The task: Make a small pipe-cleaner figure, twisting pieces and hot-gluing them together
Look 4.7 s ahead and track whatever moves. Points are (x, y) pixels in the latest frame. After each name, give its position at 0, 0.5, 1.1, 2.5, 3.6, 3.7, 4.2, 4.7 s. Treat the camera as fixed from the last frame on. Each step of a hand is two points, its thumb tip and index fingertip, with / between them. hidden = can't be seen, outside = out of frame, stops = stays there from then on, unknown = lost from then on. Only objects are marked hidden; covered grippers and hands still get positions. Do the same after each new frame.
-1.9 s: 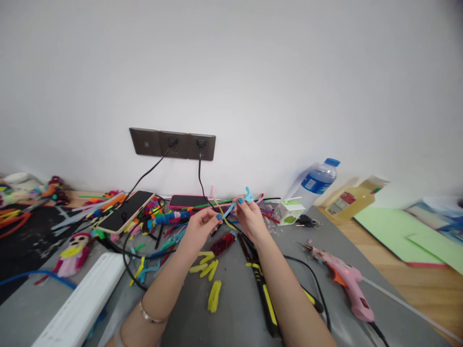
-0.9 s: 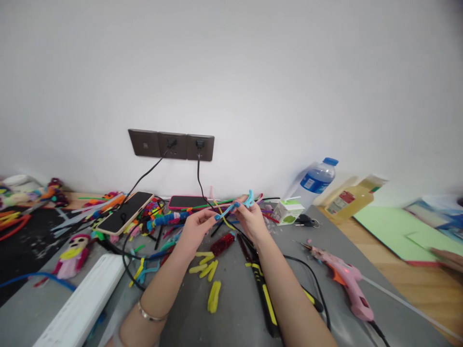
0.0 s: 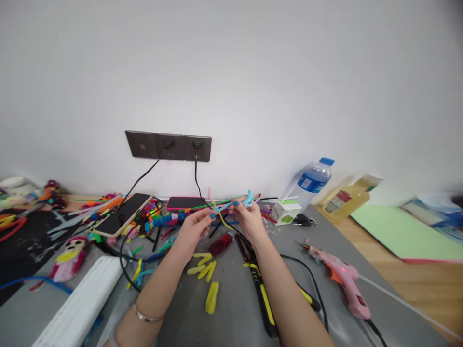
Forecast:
light blue pipe cleaner: (234, 203) (233, 208) (232, 203) (230, 210) (227, 208) (228, 209) (227, 210) (224, 212)
left hand: (217, 215)/(216, 214) (222, 223)/(217, 226) (217, 217)/(217, 213) (224, 219)/(223, 227) (216, 213)/(212, 214) (219, 215)/(216, 220) (221, 222)/(220, 226) (216, 214)/(213, 213)
right hand: (234, 201)/(235, 202) (230, 205)/(230, 207) (233, 202)/(236, 202) (231, 204)/(232, 207) (227, 208)/(231, 212) (228, 207)/(232, 212) (225, 209)/(227, 210) (223, 213)/(230, 216)

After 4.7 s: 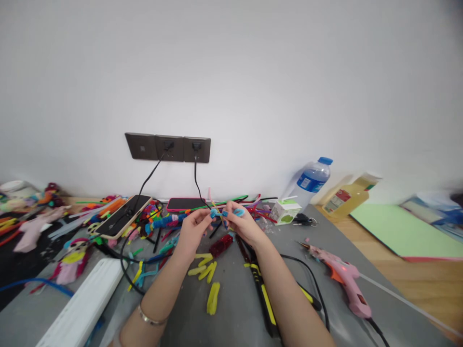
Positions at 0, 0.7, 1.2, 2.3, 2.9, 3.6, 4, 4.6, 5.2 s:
light blue pipe cleaner: (224, 213) (226, 227) (224, 208) (225, 212) (226, 212) (224, 212) (226, 217) (223, 215) (221, 216)
left hand: (216, 215)/(213, 213) (234, 241)/(229, 247) (216, 215)/(214, 213) (221, 218)/(212, 227) (223, 219)/(220, 223) (218, 216)/(215, 216) (224, 224)/(220, 231) (221, 220)/(216, 223) (218, 223)/(215, 222)
right hand: (223, 213)/(230, 217) (223, 218)/(225, 222) (232, 208)/(229, 206) (229, 209)/(230, 212) (234, 207)/(233, 211) (230, 209)/(228, 210) (229, 212)/(230, 215) (223, 219)/(222, 218) (220, 220)/(217, 217)

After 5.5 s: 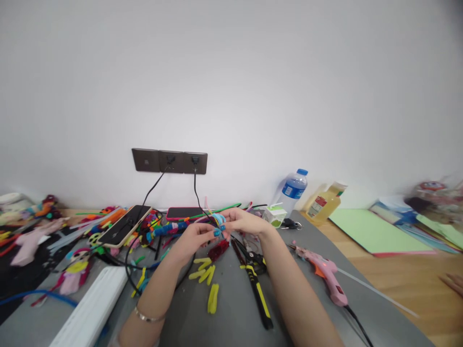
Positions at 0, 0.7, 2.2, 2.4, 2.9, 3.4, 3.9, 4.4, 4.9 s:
light blue pipe cleaner: (219, 225) (213, 216) (215, 220) (211, 218) (215, 221) (215, 220) (221, 225) (228, 233) (231, 234)
black and yellow wire cutters: (253, 274) (253, 274) (253, 274) (253, 274) (254, 273) (294, 291) (262, 288) (259, 280) (265, 285)
left hand: (220, 233)/(217, 238) (210, 219)/(205, 216) (216, 228)/(213, 225) (212, 224)/(209, 223) (216, 227)/(211, 225) (218, 227)/(212, 225) (225, 231)/(218, 232) (229, 239)/(223, 238) (231, 241)/(227, 239)
right hand: (219, 230)/(216, 229) (216, 222)/(210, 221) (217, 215)/(220, 221) (241, 204)/(240, 210) (254, 295)/(264, 265) (292, 313)/(283, 292) (268, 315)/(257, 298) (264, 303)/(253, 286) (271, 308)/(255, 287)

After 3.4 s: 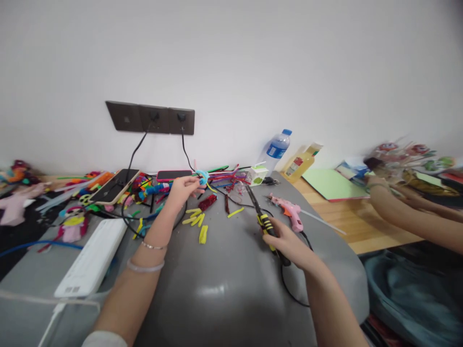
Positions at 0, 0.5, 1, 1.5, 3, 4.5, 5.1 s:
light blue pipe cleaner: (203, 178) (209, 181) (215, 188) (218, 189) (212, 191) (197, 174) (197, 174)
black and yellow wire cutters: (265, 225) (242, 223) (240, 220) (244, 222) (249, 211) (253, 201) (253, 201)
left hand: (206, 183)/(201, 183) (212, 185)/(206, 188) (215, 193)/(211, 193) (217, 194)/(214, 194) (213, 190)/(209, 190) (196, 174)/(193, 175) (197, 174)/(193, 174)
right hand: (262, 239)/(257, 228) (245, 240)/(237, 232) (243, 234)/(235, 225) (247, 236)/(236, 225) (244, 218)/(250, 211) (199, 170)/(199, 170) (200, 170)/(199, 172)

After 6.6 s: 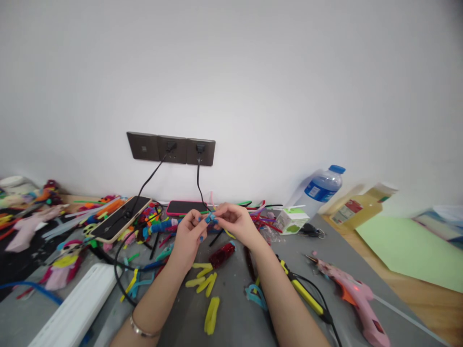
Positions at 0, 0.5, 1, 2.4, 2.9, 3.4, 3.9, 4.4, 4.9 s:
left hand: (211, 217)/(198, 223) (214, 220)/(203, 219) (213, 219)/(209, 217) (209, 219)/(204, 215) (211, 219)/(210, 218) (212, 218)/(212, 220) (211, 218)/(213, 220) stops

